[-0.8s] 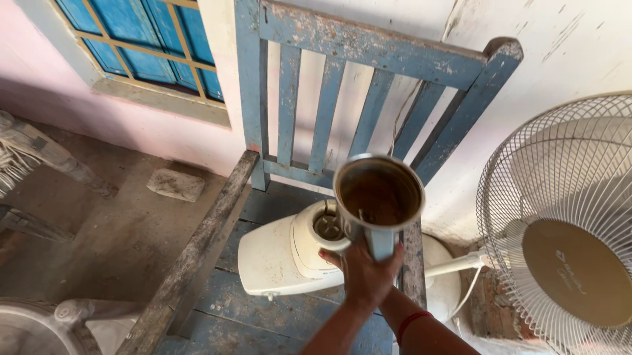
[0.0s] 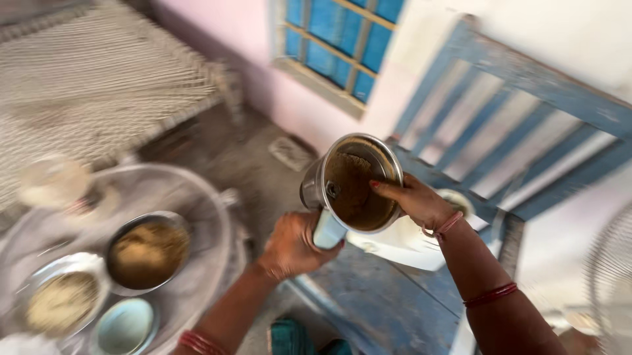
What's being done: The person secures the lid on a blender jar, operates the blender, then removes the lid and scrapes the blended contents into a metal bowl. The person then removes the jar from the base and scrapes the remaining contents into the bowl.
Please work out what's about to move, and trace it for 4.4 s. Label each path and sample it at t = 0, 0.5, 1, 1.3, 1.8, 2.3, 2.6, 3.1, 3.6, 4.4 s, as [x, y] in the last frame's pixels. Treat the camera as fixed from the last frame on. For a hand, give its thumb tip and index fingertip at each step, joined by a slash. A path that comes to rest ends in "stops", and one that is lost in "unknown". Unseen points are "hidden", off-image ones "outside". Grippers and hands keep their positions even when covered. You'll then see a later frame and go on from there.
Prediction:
steel blender jar with pale blue handle: [354, 185] [229, 179] [193, 168] [170, 169] [160, 183] [167, 193] [171, 192] [170, 192] [132, 199] [172, 206]
left hand: [342, 245]/[334, 229] [145, 208]/[132, 212] [155, 199]/[166, 202] [149, 205]/[154, 209] [137, 212]/[122, 213] [146, 208]/[135, 209] [150, 209]/[139, 210] [146, 210]/[137, 213] [138, 230]/[140, 225] [169, 237]/[174, 234]
right hand: [379, 185]/[370, 182] [254, 182]/[250, 174] [215, 160]/[206, 152] [194, 143]/[187, 148] [178, 158]/[168, 159] [188, 148]/[183, 156] [197, 150]/[189, 158] [198, 159]/[197, 159] [208, 148]/[199, 151] [174, 209]/[174, 207]

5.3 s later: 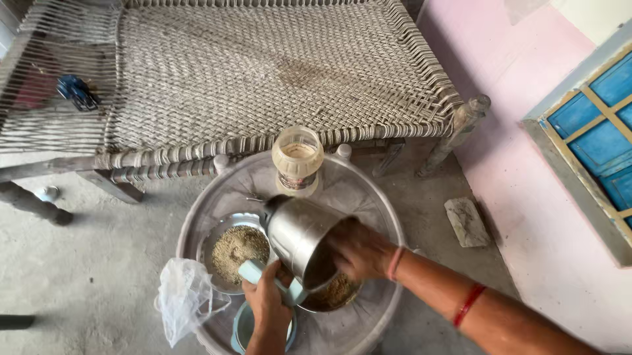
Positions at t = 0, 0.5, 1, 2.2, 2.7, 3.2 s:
steel blender jar with pale blue handle: [306, 238] [313, 225] [331, 222] [344, 254] [247, 287] outside
left hand: [274, 260]/[264, 262] [278, 249]/[255, 248] [318, 249]/[305, 230] [299, 253]/[275, 247] [145, 352]/[170, 339] outside
right hand: [334, 266]/[326, 249] [345, 245]/[336, 239] [395, 194]/[362, 190] [421, 221]/[364, 191] [286, 260]/[270, 232] outside

